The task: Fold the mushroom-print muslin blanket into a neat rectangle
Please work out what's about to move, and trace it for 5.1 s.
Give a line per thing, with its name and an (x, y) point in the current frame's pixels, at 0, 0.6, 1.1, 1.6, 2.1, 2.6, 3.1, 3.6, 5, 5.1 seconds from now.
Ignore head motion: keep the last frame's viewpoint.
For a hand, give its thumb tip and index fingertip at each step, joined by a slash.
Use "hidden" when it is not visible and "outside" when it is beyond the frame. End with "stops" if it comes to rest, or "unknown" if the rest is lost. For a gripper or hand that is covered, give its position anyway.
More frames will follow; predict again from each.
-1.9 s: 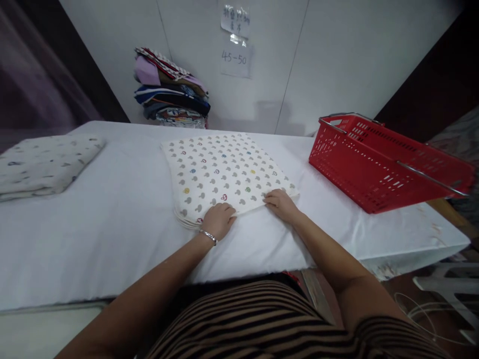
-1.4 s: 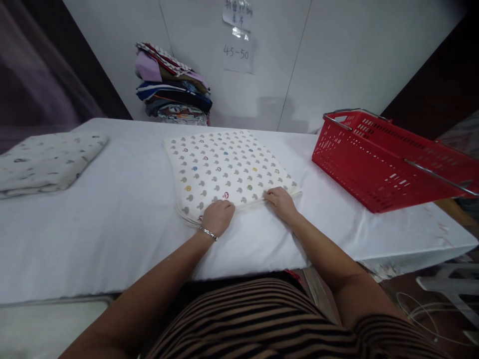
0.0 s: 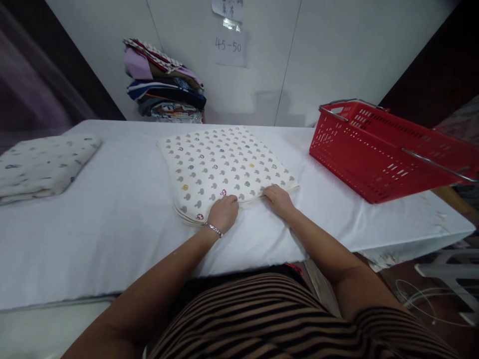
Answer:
left hand: (236, 207)/(238, 211) (241, 204)/(241, 208) (241, 205)/(244, 206) (238, 201)/(240, 204) (244, 207)/(243, 208) (246, 204)/(247, 205) (245, 202)/(248, 198) (248, 203)/(250, 197) (247, 193)/(246, 195) (247, 192)/(246, 195)
right hand: (266, 195)/(262, 197) (263, 195)/(260, 197) (262, 198)/(258, 198) (260, 198)/(257, 197) (264, 197)/(262, 199) (263, 197)/(262, 200) (262, 198)/(259, 199) (261, 195)/(260, 198) (294, 185)/(289, 181) (297, 186)/(292, 181)

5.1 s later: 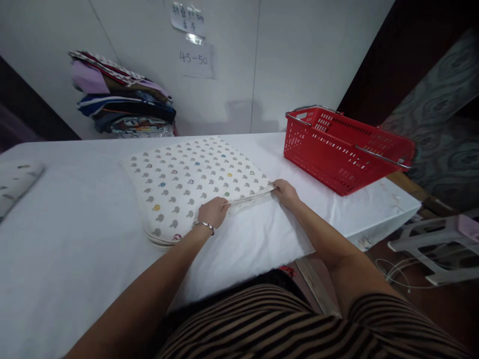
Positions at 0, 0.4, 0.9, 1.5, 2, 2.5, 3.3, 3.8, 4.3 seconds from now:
right hand: (276, 190)/(271, 186) (275, 189)/(274, 192) (272, 187)/(271, 185) (271, 186)/(270, 185) (279, 192)/(278, 193) (279, 192)/(279, 193) (278, 190)/(275, 191) (268, 196)/(265, 196) (270, 196)/(264, 196)

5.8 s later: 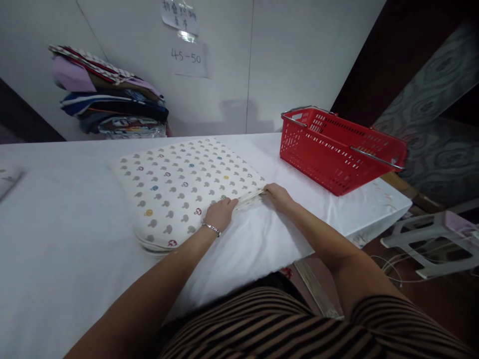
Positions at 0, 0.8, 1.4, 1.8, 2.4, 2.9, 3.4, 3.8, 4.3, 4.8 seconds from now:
left hand: (227, 208)/(236, 204) (238, 207)/(239, 209) (235, 205)/(239, 202) (235, 208)/(239, 211) (239, 211)/(240, 212) (238, 208)/(238, 212) (237, 208)/(237, 209) (237, 208)/(237, 208) (238, 208)/(239, 205) (245, 205)/(249, 201)

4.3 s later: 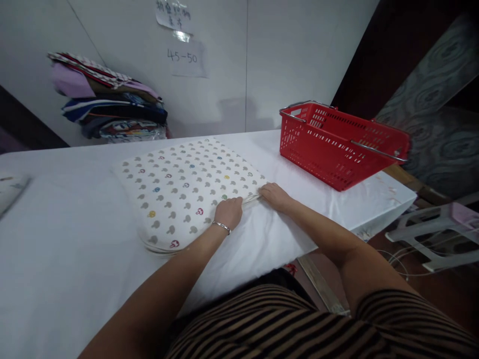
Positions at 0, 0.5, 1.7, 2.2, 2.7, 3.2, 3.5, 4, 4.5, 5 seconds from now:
left hand: (239, 207)/(240, 204) (245, 203)/(249, 200) (244, 200)/(246, 197) (244, 199)/(246, 196) (245, 203)/(249, 203) (248, 206)/(250, 207) stops
right hand: (260, 196)/(259, 196) (261, 195)/(260, 196) (272, 193)/(266, 188) (276, 193)/(274, 190) (276, 190)/(273, 186) (277, 185)/(275, 182) (277, 186)/(274, 182) (278, 188)/(274, 187) (271, 200)/(267, 200) (261, 201)/(259, 202)

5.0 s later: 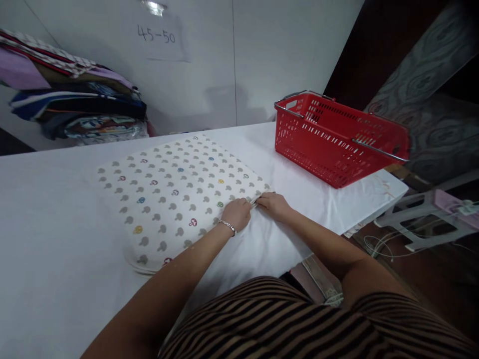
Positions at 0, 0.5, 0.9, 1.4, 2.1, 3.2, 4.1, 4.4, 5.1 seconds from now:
mushroom-print muslin blanket: (178, 191) (178, 191) (179, 191) (179, 191) (179, 191) (186, 196) (187, 197) (181, 199) (178, 200)
left hand: (248, 211)/(248, 212) (253, 208)/(250, 206) (252, 206)/(250, 208) (256, 211)/(254, 207) (252, 206)/(252, 206) (255, 210)/(255, 209) (244, 218)/(245, 217) (210, 247)/(212, 236) (205, 227)/(206, 226)
right hand: (258, 205)/(256, 205) (260, 207)/(259, 210) (261, 207)/(259, 210) (261, 206)/(258, 208) (279, 200)/(274, 196) (268, 191)/(275, 196) (252, 216)/(246, 208) (251, 219)/(244, 208) (230, 212)/(224, 211)

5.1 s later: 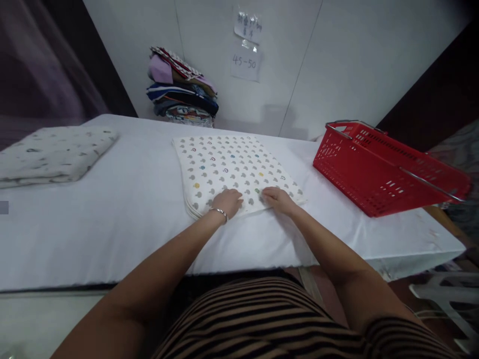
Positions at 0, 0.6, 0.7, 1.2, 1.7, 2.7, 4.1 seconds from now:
left hand: (242, 200)/(241, 201) (240, 194)/(235, 184) (239, 194)/(234, 184) (238, 193)/(235, 184) (245, 210)/(244, 209) (247, 209)/(247, 212) (255, 207)/(255, 211)
right hand: (264, 197)/(258, 195) (250, 191)/(248, 182) (249, 190)/(248, 182) (249, 189)/(248, 181) (264, 206)/(261, 204) stops

